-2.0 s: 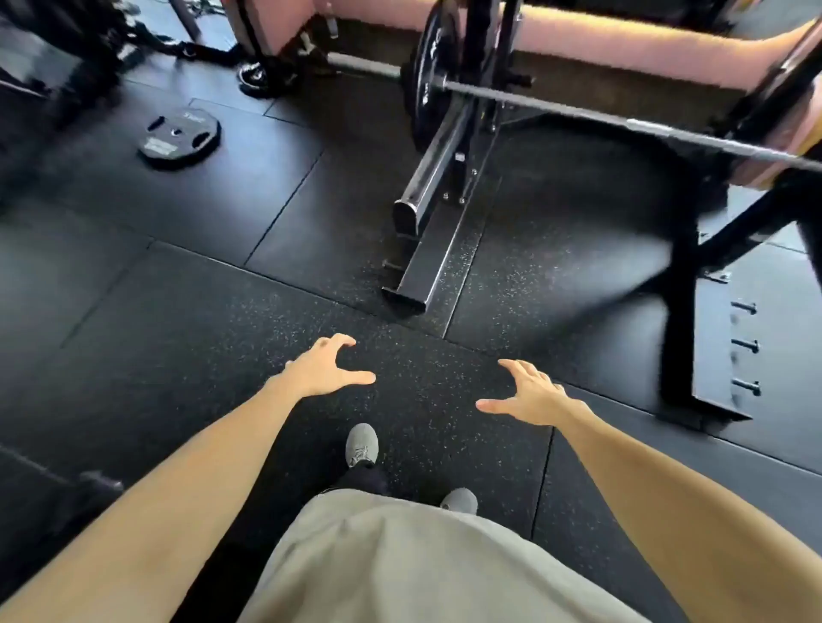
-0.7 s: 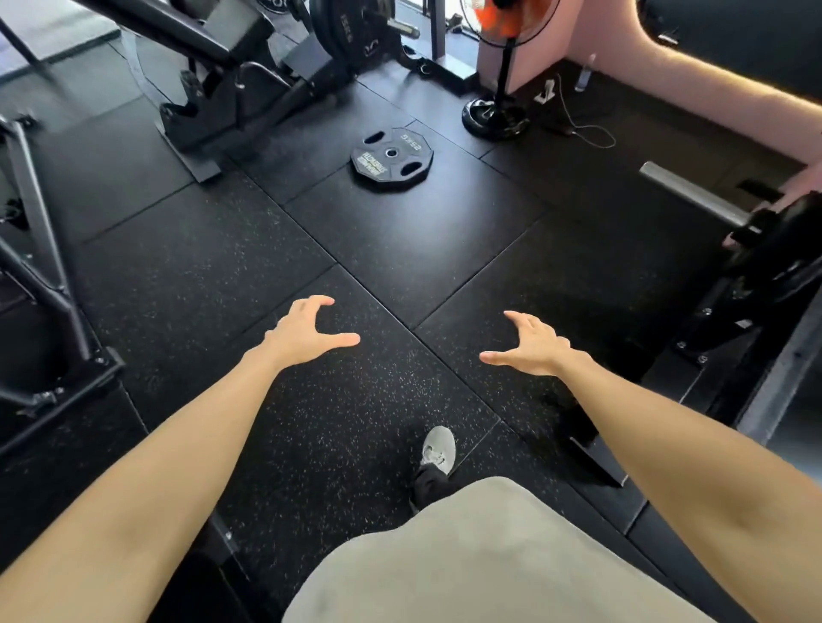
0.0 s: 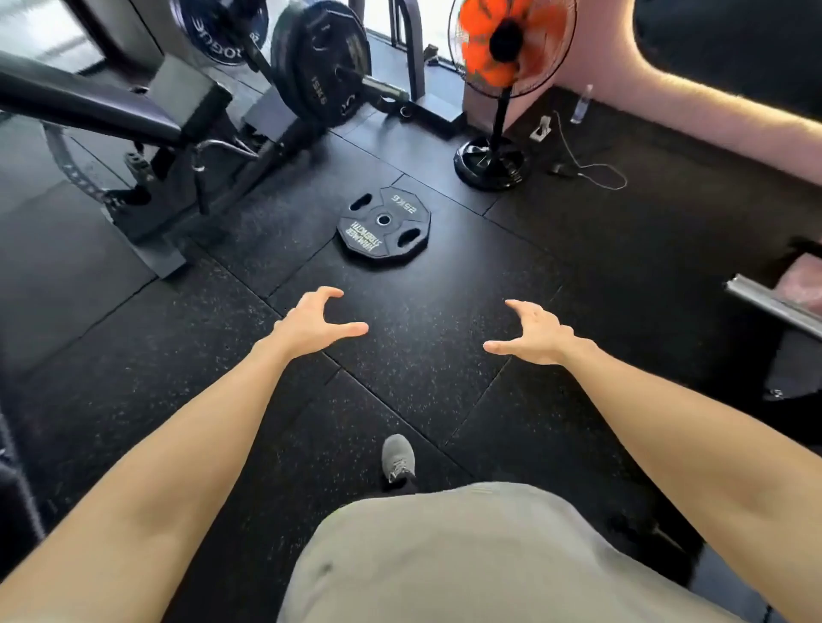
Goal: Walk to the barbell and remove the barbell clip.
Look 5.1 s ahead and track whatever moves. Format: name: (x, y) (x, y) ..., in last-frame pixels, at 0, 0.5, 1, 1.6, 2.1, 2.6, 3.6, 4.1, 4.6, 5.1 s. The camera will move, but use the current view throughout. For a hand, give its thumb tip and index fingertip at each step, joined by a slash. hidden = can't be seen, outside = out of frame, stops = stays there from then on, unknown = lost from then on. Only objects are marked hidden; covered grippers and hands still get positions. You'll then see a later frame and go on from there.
left hand: (367, 324)/(343, 294) (389, 167)/(376, 152) (453, 63)/(443, 58) (567, 22)/(575, 33) (653, 73)/(681, 90) (792, 80)/outside outside outside outside outside
right hand: (484, 344)/(506, 301) (477, 199)/(504, 177) (519, 92)/(545, 80) (608, 81)/(652, 90) (637, 147)/(677, 184) (756, 172)/(814, 219) outside outside outside outside

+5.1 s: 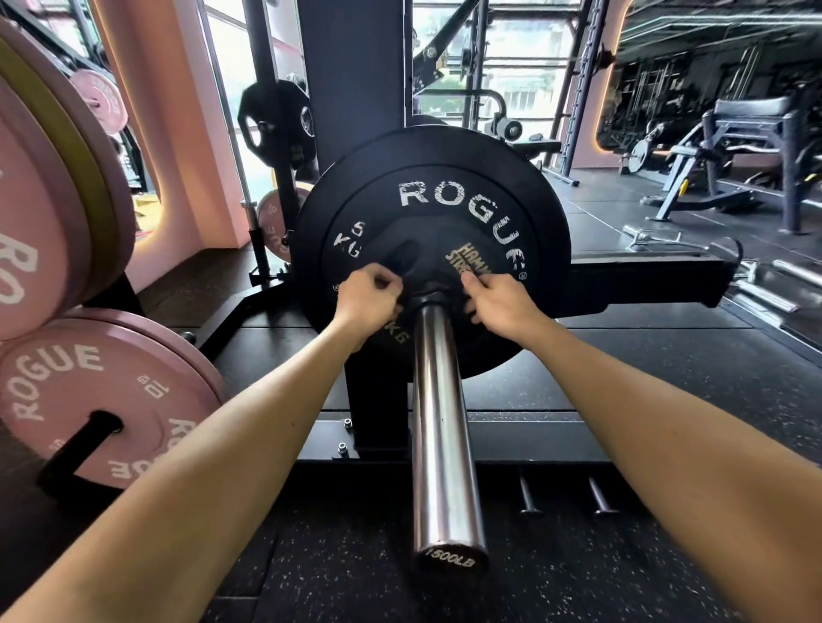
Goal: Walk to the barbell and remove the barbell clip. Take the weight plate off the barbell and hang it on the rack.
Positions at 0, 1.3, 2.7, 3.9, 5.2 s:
black barbell clip: (432, 294) (437, 299) (465, 525) (653, 205) (626, 249)
left hand: (401, 282)/(401, 289) (414, 285)/(402, 305) (422, 523)/(421, 522) (658, 207)/(636, 180) (624, 268)/(602, 244)
right hand: (462, 270)/(462, 300) (466, 284)/(461, 319) (543, 542)/(527, 575) (717, 182)/(708, 188) (662, 237)/(664, 241)

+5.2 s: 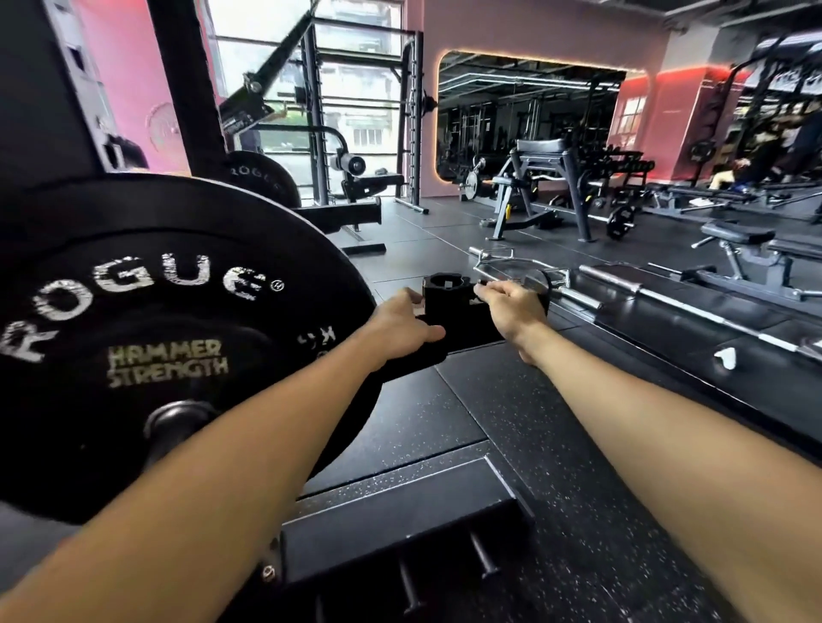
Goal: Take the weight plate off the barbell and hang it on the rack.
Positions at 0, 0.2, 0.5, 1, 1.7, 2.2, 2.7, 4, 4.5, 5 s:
black 5 kg Hammer Strength plate: (177, 411) (177, 411) (177, 411) (178, 417) (180, 460) outside hidden hidden hidden hidden
left hand: (441, 330)/(418, 300) (399, 367)/(373, 329) (224, 433)/(196, 381) (69, 445)/(23, 389) (39, 477)/(25, 441) outside unknown
right hand: (474, 287)/(479, 288) (452, 332)/(461, 318) (361, 390)/(382, 353) (272, 415)/(304, 368) (285, 421)/(289, 383) outside/(286, 622) unknown

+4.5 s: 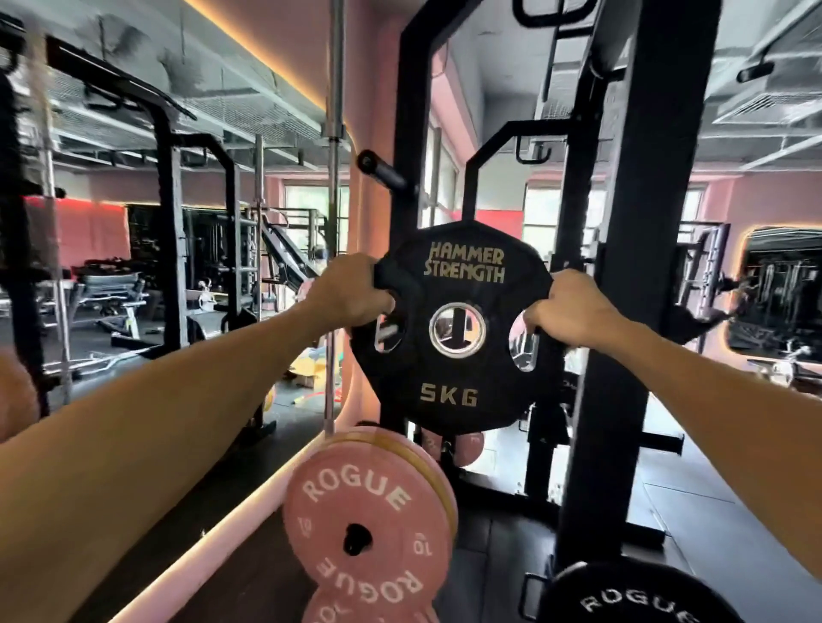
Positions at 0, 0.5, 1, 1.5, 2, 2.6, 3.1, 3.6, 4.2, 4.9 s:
black 5 kg Hammer Strength plate: (456, 328) (333, 292) (353, 204) (369, 158) (392, 178) (402, 187) stops
left hand: (391, 307)/(380, 298) (284, 271)/(278, 269) (313, 194)/(307, 191) (333, 153)/(324, 149) (360, 164)/(357, 162) (373, 171)/(370, 167) (376, 239)/(372, 247) (417, 277)/(408, 267) (498, 313)/(474, 290) (656, 370)/(632, 348)
right hand: (531, 327)/(549, 325) (400, 289)/(406, 291) (409, 209)/(411, 207) (414, 162)/(422, 159) (431, 179)/(439, 176) (437, 183)/(440, 186) (424, 223)/(439, 237) (482, 275)/(495, 265) (621, 304)/(634, 283) (780, 383)/(780, 359)

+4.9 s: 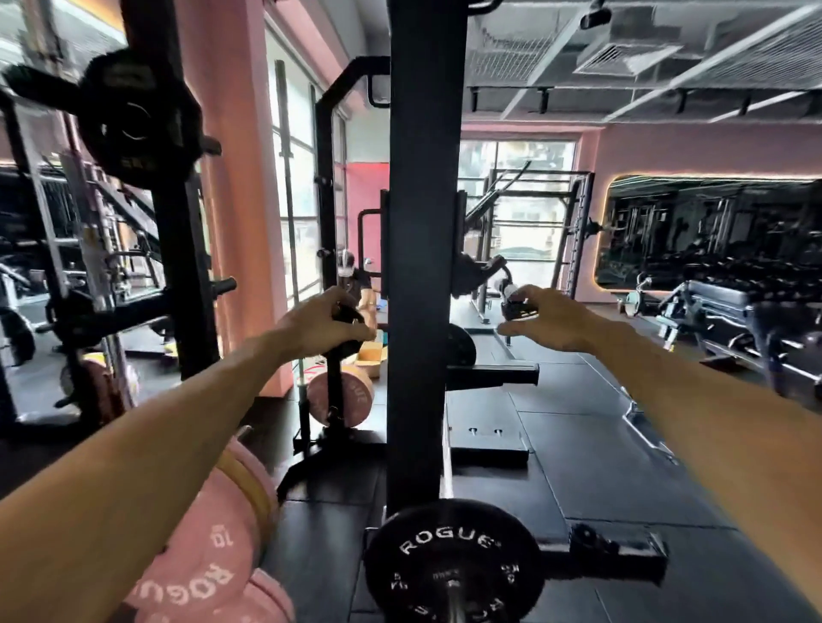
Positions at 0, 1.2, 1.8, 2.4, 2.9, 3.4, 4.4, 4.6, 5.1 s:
black 2.5 kg Hammer Strength plate: (453, 586) (453, 586) (455, 589) outside outside outside (327, 417) (214, 362) (29, 233)
left hand: (379, 330)/(365, 308) (416, 580)/(411, 559) (427, 588)/(414, 568) outside outside outside (172, 341)/(176, 342) (99, 300)/(85, 302) outside
right hand: (497, 329)/(509, 305) (493, 563)/(497, 545) (480, 582)/(489, 560) outside outside outside (464, 375)/(482, 376) (364, 336)/(384, 341) (140, 233)/(171, 235)

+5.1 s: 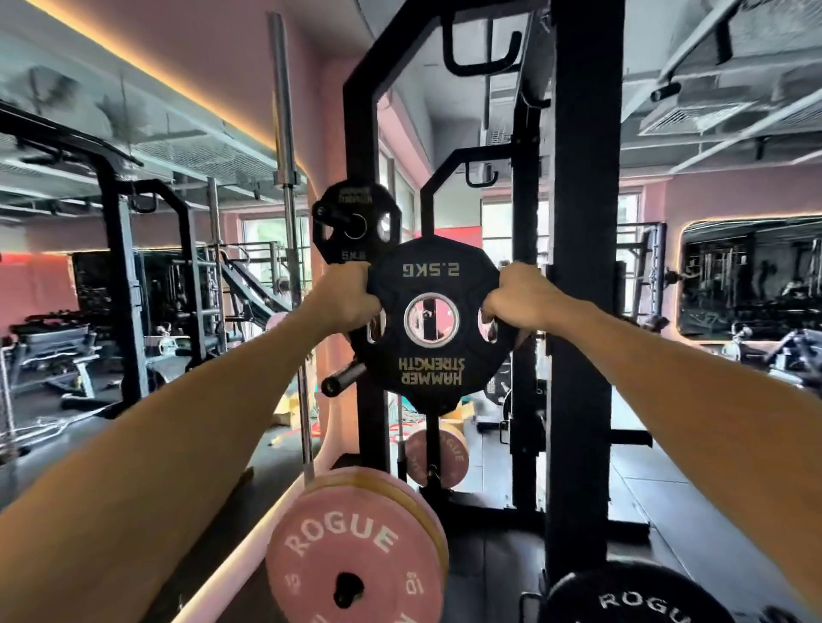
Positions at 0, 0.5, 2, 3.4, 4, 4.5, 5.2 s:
black 2.5 kg Hammer Strength plate: (432, 320) (304, 302) (357, 226) stops
left hand: (370, 302)/(374, 297) (261, 283)/(261, 281) (329, 218)/(330, 196) (377, 334)/(369, 305) (485, 365)/(457, 323) (648, 423)/(579, 359) (688, 398)/(619, 363)
right hand: (482, 316)/(494, 316) (349, 299)/(356, 300) (376, 216)/(383, 188) (449, 332)/(465, 298) (588, 364)/(591, 318) (811, 435)/(786, 367) (765, 401)/(754, 367)

